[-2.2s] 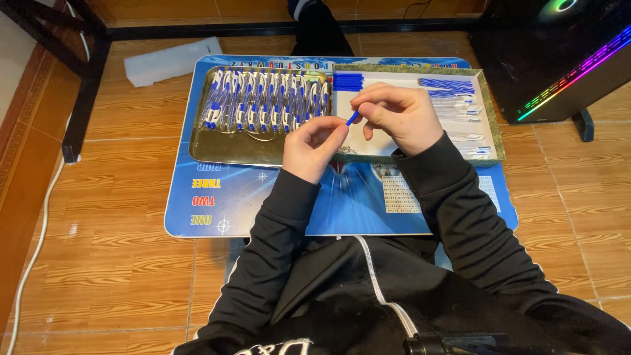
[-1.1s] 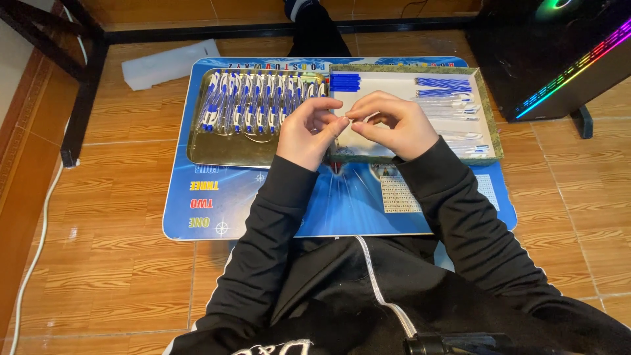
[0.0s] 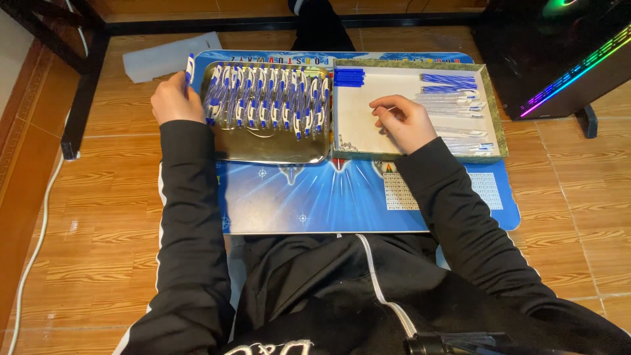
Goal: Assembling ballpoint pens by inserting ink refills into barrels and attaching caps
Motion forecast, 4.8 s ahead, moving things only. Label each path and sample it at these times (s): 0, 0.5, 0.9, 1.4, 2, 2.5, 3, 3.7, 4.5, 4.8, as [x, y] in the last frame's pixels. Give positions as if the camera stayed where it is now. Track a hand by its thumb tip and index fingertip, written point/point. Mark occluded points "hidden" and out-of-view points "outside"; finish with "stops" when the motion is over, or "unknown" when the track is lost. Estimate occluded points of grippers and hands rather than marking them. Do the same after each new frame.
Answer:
blue and white ballpoint pen: [188, 79] [191, 87] [202, 84] [204, 87] [206, 83] [206, 108] [206, 108] [206, 108] hidden hidden
metal tin tray of pens: [264, 112] [264, 112] [264, 112] [264, 112] [264, 112] [262, 114] [264, 125] [264, 128] [262, 134] [262, 134]
clear pen barrel with white clip: hidden hidden hidden hidden hidden hidden hidden [443, 119] [368, 122] [346, 126]
left hand: [190, 90]/[183, 75] [192, 96]/[187, 87] [200, 96]/[197, 88] [203, 97]/[202, 93] [216, 96]/[202, 88] [205, 146]/[195, 125] [203, 166]/[199, 148] [205, 177]/[197, 150] [353, 147]/[342, 116] [324, 151]/[331, 143]
right hand: [379, 111]/[372, 107] [378, 113]/[370, 112] [378, 114]/[370, 114] [377, 115]/[369, 114] [377, 116]/[368, 116] [372, 146]/[374, 148] [373, 155]/[378, 153] [427, 120]/[428, 116] [387, 110]/[386, 101] [354, 135]/[358, 127]

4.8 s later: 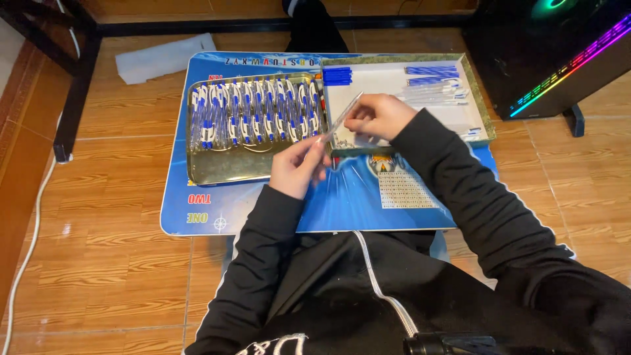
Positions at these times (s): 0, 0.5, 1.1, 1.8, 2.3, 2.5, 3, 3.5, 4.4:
clear pen barrel with white clip: [339, 120] [357, 147] [368, 156] [375, 167] [334, 163] [305, 145] [312, 116] [331, 133] [332, 140]
left hand: [318, 145]/[325, 137] [329, 165]/[344, 161] [336, 171]/[350, 168] [341, 179]/[351, 171] [301, 144]/[311, 148] [261, 107]/[283, 123] [308, 105]/[327, 106] [345, 127]/[349, 131] [346, 137]/[354, 133]
right hand: [348, 130]/[351, 122] [337, 141]/[345, 140] [333, 140]/[346, 138] [356, 126]/[358, 131] [358, 126]/[356, 131] [359, 128]/[357, 131] [365, 113]/[360, 113] [356, 122]/[350, 117] [365, 139]/[353, 123]

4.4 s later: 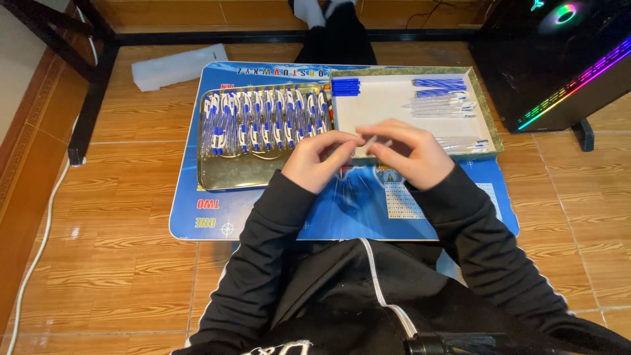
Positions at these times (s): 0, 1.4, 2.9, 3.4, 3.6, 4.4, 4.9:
clear pen barrel with white clip: [340, 149] [304, 167] [322, 120] [329, 127] [334, 133] [342, 148] [341, 147]
thin blue ink refill: hidden hidden hidden [424, 95] [413, 127] [401, 118] [395, 119]
left hand: [354, 146]/[362, 142] [315, 163]/[314, 178] [328, 126]/[344, 99] [342, 122]/[345, 126] [354, 129]/[358, 129] [362, 143]/[363, 143] [359, 141]/[363, 144]
right hand: [372, 149]/[360, 133] [415, 206]/[416, 197] [436, 84]/[440, 81] [428, 88]/[425, 72] [400, 124]/[402, 110] [411, 111]/[397, 114] [397, 116]/[396, 114]

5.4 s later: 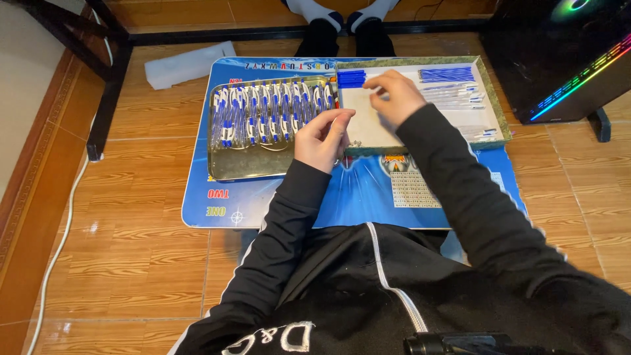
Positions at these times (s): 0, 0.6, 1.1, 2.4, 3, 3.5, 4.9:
clear pen barrel with white clip: [340, 138] [339, 155] [345, 158] [362, 151] [364, 151] [365, 151] [281, 100]
blue pen cap: hidden hidden [350, 94] [393, 143] [391, 139] [386, 141] hidden
left hand: [345, 116]/[353, 113] [330, 119]/[348, 114] [324, 123]/[341, 124] [376, 148]/[381, 145] [379, 151]/[383, 145] [381, 147]/[383, 136] [282, 105]/[278, 92]
right hand: [372, 97]/[365, 87] [355, 102]/[355, 96] [357, 95]/[359, 91] [394, 140]/[393, 133] [400, 125]/[400, 128] [384, 136]/[389, 134] [374, 152]/[364, 146]

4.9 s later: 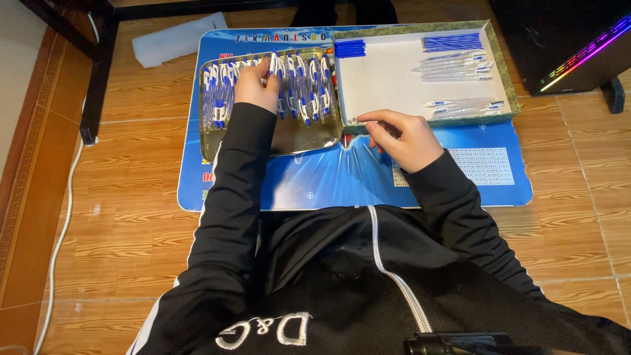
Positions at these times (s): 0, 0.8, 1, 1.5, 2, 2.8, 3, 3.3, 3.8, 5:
clear pen barrel with white clip: [271, 71] [233, 79] [235, 78] [232, 76] hidden hidden hidden hidden hidden hidden
clear pen barrel with white clip: hidden [462, 102] [462, 102] [462, 102] [462, 102] [446, 109] [444, 85] [366, 89] [324, 107] [327, 109]
left hand: [273, 77]/[267, 62] [239, 95]/[239, 80] [241, 91]/[244, 81] [246, 86]/[245, 88] [255, 86]/[244, 75] [298, 114]/[304, 106] [313, 106]/[320, 99] [350, 99]/[358, 83] [319, 110]/[329, 106] [320, 109]/[331, 108]
right hand: [371, 127]/[360, 121] [364, 133]/[353, 128] [364, 134]/[352, 131] [364, 135]/[353, 130] [381, 120]/[372, 114] [435, 120]/[439, 108] [428, 95]/[432, 85] [379, 80]/[374, 67] [361, 130]/[357, 124] [354, 113]/[356, 108]

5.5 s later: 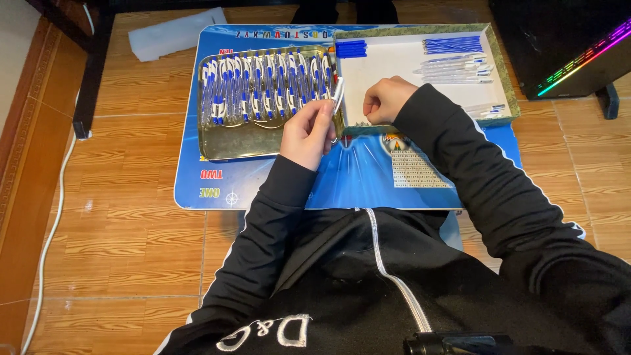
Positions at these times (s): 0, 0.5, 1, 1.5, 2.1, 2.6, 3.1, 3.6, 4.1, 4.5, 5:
clear pen barrel with white clip: [334, 106] [335, 107] [340, 119] [334, 120] [332, 114] [333, 122] [335, 125] [332, 126] [333, 126] [333, 107] [339, 93]
bunch of clear pen barrels: [483, 112] [483, 112] [483, 112] [441, 115] [442, 104] [483, 95] stops
left hand: [326, 108]/[337, 106] [328, 113]/[332, 102] [344, 129]/[344, 104] [341, 123]/[340, 104] [348, 109]/[357, 90] [352, 118]/[358, 104] [351, 121]/[359, 109] [348, 122]/[356, 110] [350, 122]/[358, 110] [351, 101]/[356, 97] [359, 85]/[361, 87]
right hand: [373, 121]/[371, 116] [445, 70]/[440, 61] [448, 104]/[443, 102] [427, 110]/[422, 110] [422, 92]/[418, 82] [408, 93]/[407, 85] [411, 115]/[415, 109] [361, 102]/[359, 97] [354, 102]/[352, 94] [361, 83]/[358, 72] [359, 73]/[357, 55]

